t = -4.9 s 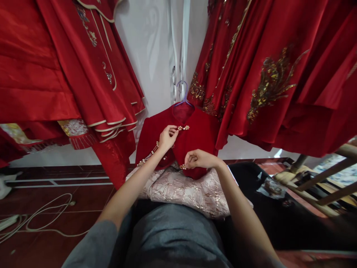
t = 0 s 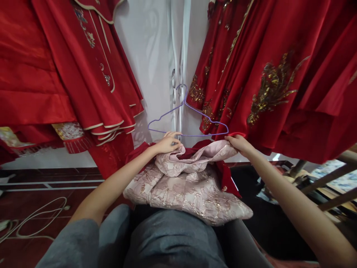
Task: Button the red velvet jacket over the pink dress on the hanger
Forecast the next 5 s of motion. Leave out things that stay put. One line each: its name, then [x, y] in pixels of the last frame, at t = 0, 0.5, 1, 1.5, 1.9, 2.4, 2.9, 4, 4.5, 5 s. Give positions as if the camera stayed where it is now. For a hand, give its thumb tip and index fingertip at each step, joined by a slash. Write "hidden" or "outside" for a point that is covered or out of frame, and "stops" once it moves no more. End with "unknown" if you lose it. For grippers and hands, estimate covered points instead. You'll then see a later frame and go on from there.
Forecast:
pink brocade dress: [183, 183] [183, 182] [182, 182] [182, 183] [182, 182] [181, 182] [182, 182] [180, 177] [181, 176] [182, 179]
left hand: [182, 146]/[181, 148] [178, 145]/[177, 148] [178, 145]/[176, 148] [177, 145]/[175, 148] [180, 146]/[179, 149] [178, 145]/[177, 148] [180, 146]/[178, 148] [147, 128]/[145, 131] [156, 117]/[155, 118] [152, 137]/[153, 136]
right hand: [226, 137]/[227, 138] [235, 133]/[239, 129] [236, 133]/[241, 130] [238, 135]/[244, 131] [222, 126]/[227, 120] [206, 124]/[209, 124] [204, 119]/[205, 121] [210, 116]/[210, 119] [209, 116]/[210, 122] [207, 117]/[207, 119]

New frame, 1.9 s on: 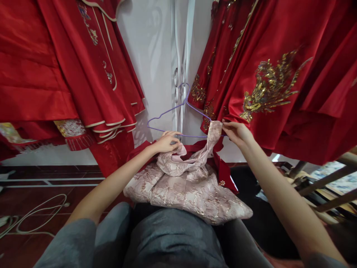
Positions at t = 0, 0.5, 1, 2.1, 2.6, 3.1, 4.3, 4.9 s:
red velvet jacket: [195, 149] [195, 149] [195, 149] [195, 149] [195, 149] [195, 149] [171, 118] [181, 119]
left hand: [182, 145]/[180, 148] [179, 144]/[178, 146] [181, 145]/[180, 147] [149, 126]/[146, 129] [158, 115]/[157, 117] [153, 136]/[154, 135] [157, 100]/[157, 99] [149, 100]/[148, 99]
right hand: [224, 125]/[229, 119] [207, 123]/[211, 123] [206, 118]/[207, 121] [212, 115]/[212, 119] [211, 115]/[212, 121] [209, 116]/[209, 118] [200, 106]/[197, 123] [207, 115]/[205, 110]

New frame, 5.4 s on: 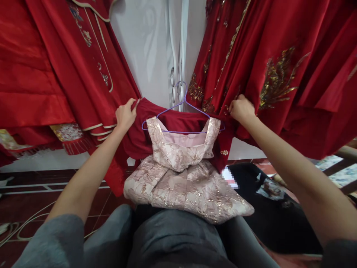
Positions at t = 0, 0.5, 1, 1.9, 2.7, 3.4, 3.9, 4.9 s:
red velvet jacket: [181, 122] [177, 124] [178, 125] [180, 123] [190, 132] [182, 137] stops
pink brocade dress: [182, 176] [182, 176] [182, 175] [181, 192] stops
left hand: [139, 104]/[138, 103] [140, 108]/[140, 107] [142, 111]/[141, 109] [158, 128]/[159, 129] [180, 140]/[181, 140] [178, 137]/[178, 134] [179, 137]/[181, 135] [185, 135]/[185, 136]
right hand: [232, 110]/[231, 110] [200, 112]/[202, 118] [215, 126]/[216, 123] [205, 129]/[207, 124] [190, 134]/[193, 130] [184, 138]/[186, 134] [184, 133]/[183, 131] [186, 137]/[184, 124]

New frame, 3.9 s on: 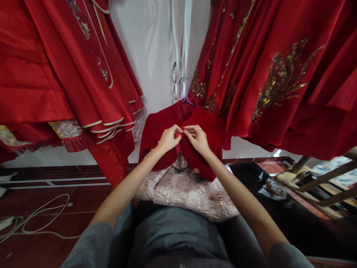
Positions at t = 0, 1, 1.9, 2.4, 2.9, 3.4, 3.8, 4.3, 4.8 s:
left hand: [180, 135]/[182, 133] [186, 133]/[187, 134] [180, 147]/[178, 147] [178, 151]/[176, 152] [166, 145]/[162, 142] [165, 137]/[166, 139] [168, 141]/[167, 139] [160, 146]/[161, 143] [161, 161]/[160, 158]
right hand: [186, 132]/[184, 129] [188, 135]/[186, 122] [189, 148]/[189, 144] [176, 157]/[178, 150] [179, 154]/[177, 150] [171, 142]/[169, 140] [170, 139]/[169, 137] [179, 145]/[176, 144] [180, 162]/[182, 158]

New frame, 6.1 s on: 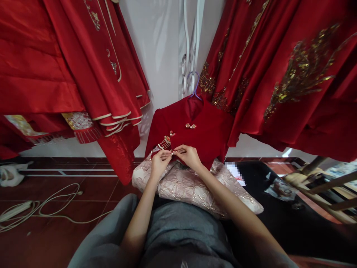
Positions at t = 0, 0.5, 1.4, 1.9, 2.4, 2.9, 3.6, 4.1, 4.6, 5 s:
red velvet jacket: [189, 134] [188, 134] [189, 134] [190, 134] [189, 134] [190, 133] [193, 134] [192, 135] [192, 134] [192, 113]
left hand: [171, 155]/[171, 153] [171, 157]/[172, 153] [174, 156]/[174, 155] [174, 134]/[174, 136] [176, 134]/[175, 136] [187, 130]/[189, 126] [195, 128]/[193, 127] [189, 127]/[193, 127] [192, 123]/[193, 118] [158, 115]/[157, 106]
right hand: [174, 153]/[174, 151] [181, 154]/[180, 150] [178, 159]/[179, 156] [186, 159]/[185, 157] [184, 161]/[184, 157] [199, 167]/[197, 163] [208, 159]/[205, 155] [194, 128]/[195, 129] [194, 109]/[190, 110] [208, 112]/[219, 111]

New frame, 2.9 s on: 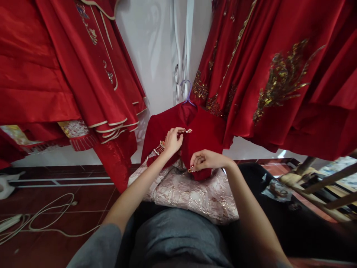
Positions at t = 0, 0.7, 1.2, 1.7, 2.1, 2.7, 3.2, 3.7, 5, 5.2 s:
red velvet jacket: [185, 138] [188, 139] [187, 140] [187, 139] [186, 119] [148, 141] [201, 140] stops
pink brocade dress: [184, 191] [184, 191] [184, 191] [184, 191] [184, 191] [184, 191] [186, 175] [185, 176] [187, 179] [187, 179]
left hand: [182, 135]/[184, 130] [189, 133]/[188, 132] [184, 131]/[188, 132] [186, 128]/[188, 123] [154, 121]/[153, 113] [151, 123]/[148, 123] [165, 118]/[164, 117] [155, 131]/[155, 135] [189, 142]/[188, 142] [189, 141]/[188, 142]
right hand: [194, 170]/[191, 167] [202, 163]/[199, 159] [188, 133]/[189, 134] [187, 115]/[185, 115] [202, 117]/[212, 116] [217, 111]/[221, 120] [230, 121]/[227, 120] [230, 137]/[226, 135] [241, 127]/[236, 124] [241, 127]/[236, 125]

